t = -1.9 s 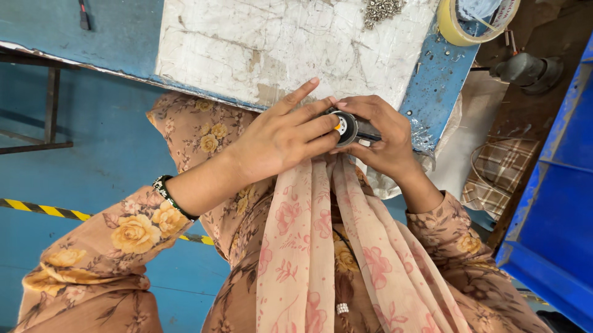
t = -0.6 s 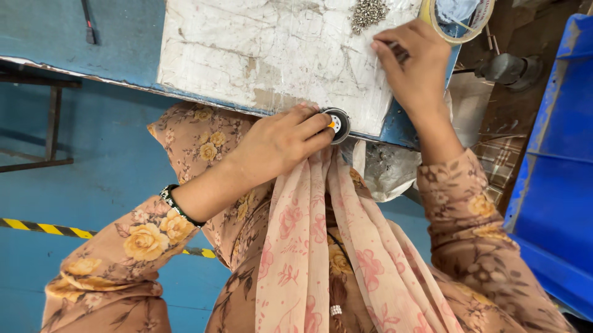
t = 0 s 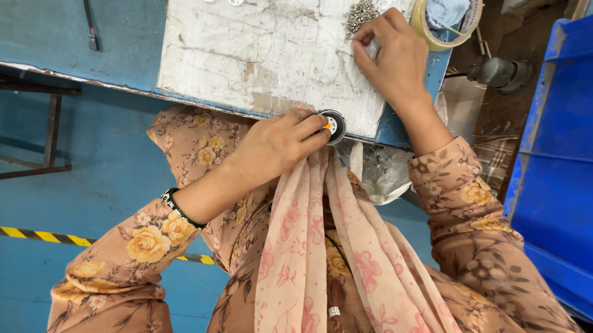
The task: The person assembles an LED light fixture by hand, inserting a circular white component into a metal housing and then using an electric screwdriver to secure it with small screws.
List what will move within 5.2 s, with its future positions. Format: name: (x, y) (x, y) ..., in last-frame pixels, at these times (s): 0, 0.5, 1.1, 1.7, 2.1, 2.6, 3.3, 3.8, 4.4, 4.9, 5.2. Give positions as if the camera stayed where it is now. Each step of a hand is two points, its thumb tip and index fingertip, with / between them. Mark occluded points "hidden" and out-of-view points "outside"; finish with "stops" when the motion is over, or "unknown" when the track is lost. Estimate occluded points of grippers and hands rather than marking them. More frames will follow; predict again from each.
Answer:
black cylindrical metal housing with white LED disc: (330, 127) (331, 127) (330, 126) (331, 125) (331, 125) (331, 124) (333, 126) (338, 121) stops
green electric screwdriver: hidden hidden hidden hidden hidden hidden hidden (533, 83) (478, 114) (472, 103) (454, 93)
left hand: (308, 145)/(324, 132) (308, 143)/(325, 132) (308, 143)/(323, 132) (309, 141)/(325, 129) (309, 141)/(325, 130) (309, 140)/(324, 129) (311, 142)/(324, 132) (314, 137)/(329, 129) (318, 134)/(330, 125) stops
right hand: (358, 46)/(362, 39) (380, 41)/(383, 37) outside outside outside (449, 7)/outside outside outside outside/(584, 11) outside/(544, 1) outside/(490, 6)

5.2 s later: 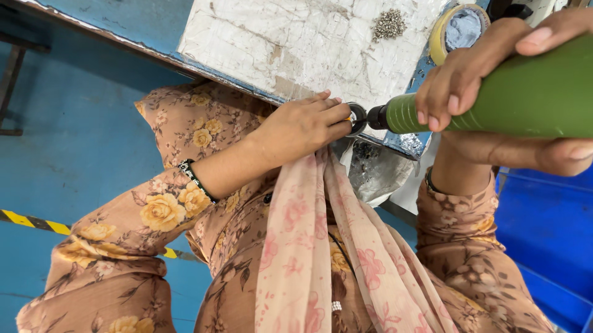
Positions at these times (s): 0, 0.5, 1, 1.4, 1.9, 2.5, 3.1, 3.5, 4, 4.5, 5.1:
green electric screwdriver: (496, 100) (519, 87) (526, 39) (546, 53) (540, 36) (520, 29) (509, 24) (524, 47) (522, 46) (516, 55) (511, 89)
right hand: outside/(539, 34) outside/(581, 58) outside/(530, 9) outside/(582, 15) outside/(553, 3) (592, 66)/(506, 15) (578, 67)/(504, 5) outside/(551, 10) outside/(555, 4) outside/(555, 0) outside/(558, 77)

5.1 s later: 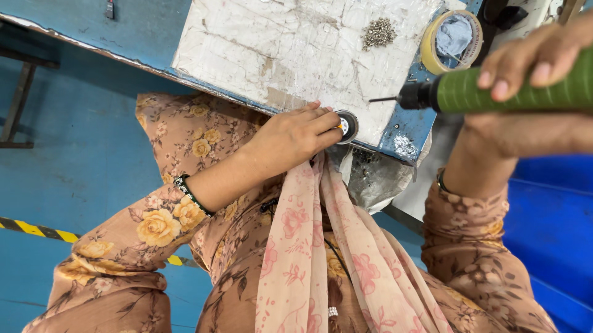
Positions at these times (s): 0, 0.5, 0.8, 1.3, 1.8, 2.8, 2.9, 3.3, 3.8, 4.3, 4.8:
green electric screwdriver: (500, 90) (485, 173) (484, 172) (485, 165) (483, 163) (480, 151) (480, 152) (479, 153) (474, 143) stops
right hand: outside/(547, 77) (560, 242)/(504, 157) (577, 239)/(506, 154) (579, 234)/(504, 144) (583, 234)/(503, 138) (584, 225)/(507, 121) (589, 227)/(519, 123) (592, 229)/(526, 123) outside/(515, 113) (590, 218)/(512, 111) outside/(527, 119)

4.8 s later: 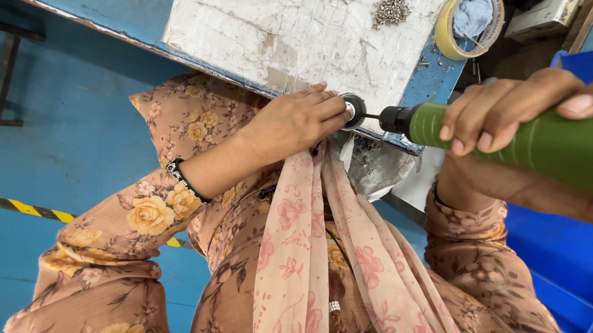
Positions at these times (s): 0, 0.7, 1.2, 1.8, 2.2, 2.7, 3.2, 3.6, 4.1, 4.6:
black cylindrical metal housing with white LED disc: (350, 110) (352, 112) (353, 111) (353, 109) (348, 111) (343, 120) (333, 125) (333, 135) (335, 137) (335, 141)
green electric screwdriver: (496, 137) (494, 130) (479, 99) (478, 95) (495, 101) (508, 121) (493, 111) hidden hidden hidden
left hand: (328, 126)/(343, 114) (330, 126)/(338, 120) (330, 126)/(340, 122) (331, 124)/(342, 120) (327, 122)/(332, 117) (324, 134)/(338, 113) (336, 150)/(333, 97) (329, 154)/(335, 109) (330, 157)/(340, 111) (330, 159)/(338, 114)
right hand: outside/(562, 109) outside/(534, 97) outside/(506, 55) outside/(498, 45) outside/(586, 78) outside/(547, 111) (588, 156)/(525, 103) (476, 187)/(509, 149) (320, 161)/(335, 138) (325, 158)/(333, 140)

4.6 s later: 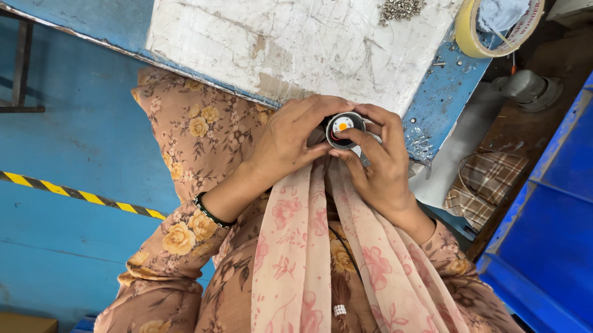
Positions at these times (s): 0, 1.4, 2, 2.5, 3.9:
black cylindrical metal housing with white LED disc: (344, 130) (344, 125) (342, 121) (347, 95) hidden
left hand: (338, 150)/(345, 102) (334, 147)/(347, 97) (358, 41)/(352, 15) (367, 1)/outside (379, 116)/(390, 70)
right hand: (334, 148)/(342, 130) (333, 145)/(343, 128) (329, 145)/(350, 117) (330, 114)/(354, 106) outside

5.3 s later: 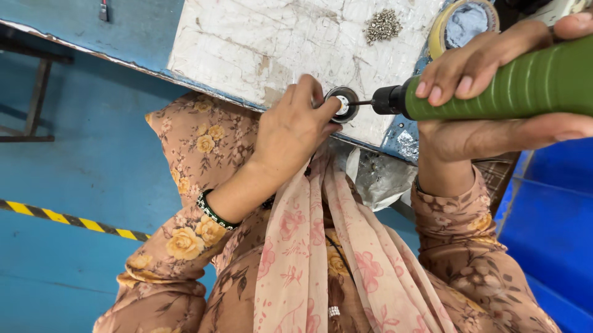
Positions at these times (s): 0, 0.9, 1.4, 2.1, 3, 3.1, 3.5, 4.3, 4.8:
black cylindrical metal housing with white LED disc: (341, 105) (344, 105) (340, 111) (350, 113) stops
green electric screwdriver: (491, 90) (493, 95) (483, 102) (456, 84) (420, 86) (417, 85) (412, 81) (404, 82) (417, 74)
left hand: (335, 131)/(334, 106) (316, 109)/(332, 108) (315, 117)/(327, 116) (323, 116)/(333, 115) (332, 121)/(340, 112) (335, 125)/(340, 111) (342, 136)/(340, 113) (342, 135)/(338, 113) (344, 128)/(342, 86)
right hand: (589, 149)/(566, 17) outside/(533, 29) (550, 179)/(507, 46) (551, 127)/(438, 89) (498, 109)/(398, 80) (497, 105)/(395, 84) (489, 84)/(397, 79) (470, 77)/(390, 84) (499, 72)/(396, 76)

